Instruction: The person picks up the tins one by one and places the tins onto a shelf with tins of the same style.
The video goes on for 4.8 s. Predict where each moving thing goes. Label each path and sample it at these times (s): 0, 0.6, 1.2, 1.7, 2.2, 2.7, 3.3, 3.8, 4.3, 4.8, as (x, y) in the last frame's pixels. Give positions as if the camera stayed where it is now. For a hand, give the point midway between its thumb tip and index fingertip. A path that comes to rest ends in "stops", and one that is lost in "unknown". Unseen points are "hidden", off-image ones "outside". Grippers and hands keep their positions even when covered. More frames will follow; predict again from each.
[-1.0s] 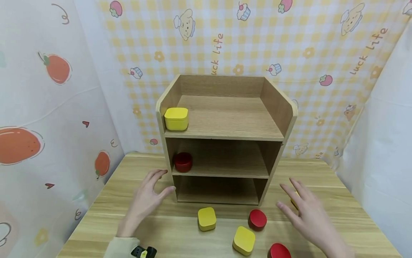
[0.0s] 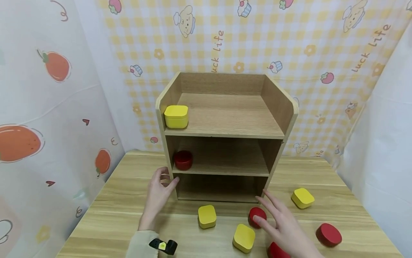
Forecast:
yellow square tin: (244, 238) (244, 238) (244, 238) (244, 238) (243, 238) (241, 230) (241, 199) (239, 172) (228, 139) (214, 120)
right hand: (254, 210) (245, 220) (241, 233) (239, 237) (239, 242) (238, 231) (238, 201) (237, 174) (226, 140) (210, 119)

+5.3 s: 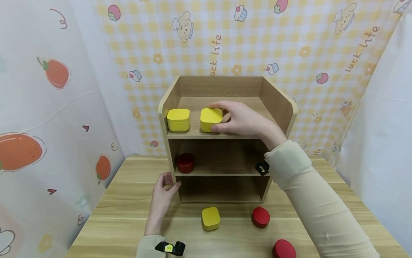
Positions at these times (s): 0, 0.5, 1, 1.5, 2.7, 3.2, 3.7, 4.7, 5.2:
right hand: (208, 118) (205, 119) (204, 116) (211, 120) (236, 166) (226, 190) (217, 204) (211, 214) (208, 218)

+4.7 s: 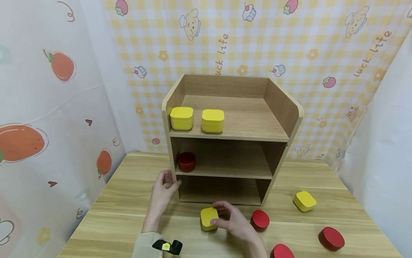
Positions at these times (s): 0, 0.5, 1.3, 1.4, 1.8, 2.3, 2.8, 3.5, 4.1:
yellow square tin: (209, 219) (209, 219) (209, 218) (209, 219) (211, 216) (216, 204) (226, 185) (239, 158) (246, 135)
right hand: (210, 215) (207, 218) (207, 221) (206, 221) (208, 218) (213, 207) (225, 189) (239, 162) (246, 136)

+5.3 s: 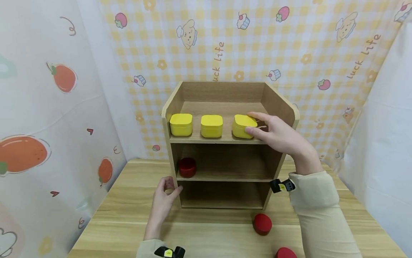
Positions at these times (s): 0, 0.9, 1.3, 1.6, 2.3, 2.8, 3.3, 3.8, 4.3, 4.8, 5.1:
right hand: (244, 122) (244, 117) (248, 119) (264, 125) (302, 147) (304, 169) (309, 185) (305, 192) (307, 196) (306, 201) (305, 202)

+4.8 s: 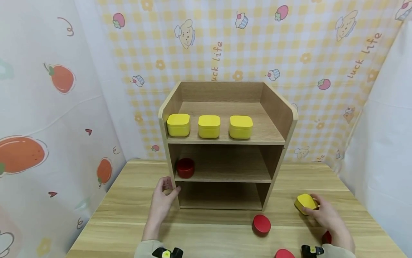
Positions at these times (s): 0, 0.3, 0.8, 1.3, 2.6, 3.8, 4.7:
yellow square tin: (306, 204) (306, 204) (306, 205) (307, 203) (305, 183) (276, 168) (276, 130)
right hand: (306, 202) (305, 203) (306, 205) (306, 202) (303, 183) (275, 169) (275, 132)

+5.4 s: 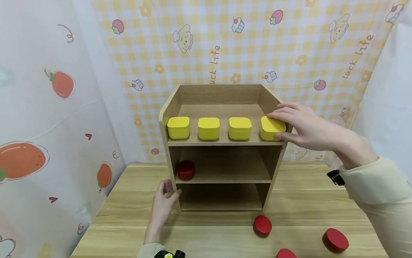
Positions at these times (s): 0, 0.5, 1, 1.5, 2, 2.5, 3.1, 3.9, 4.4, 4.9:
right hand: (271, 128) (271, 129) (266, 129) (275, 145) (279, 176) (275, 196) (260, 210) (261, 217) (261, 224) (262, 228)

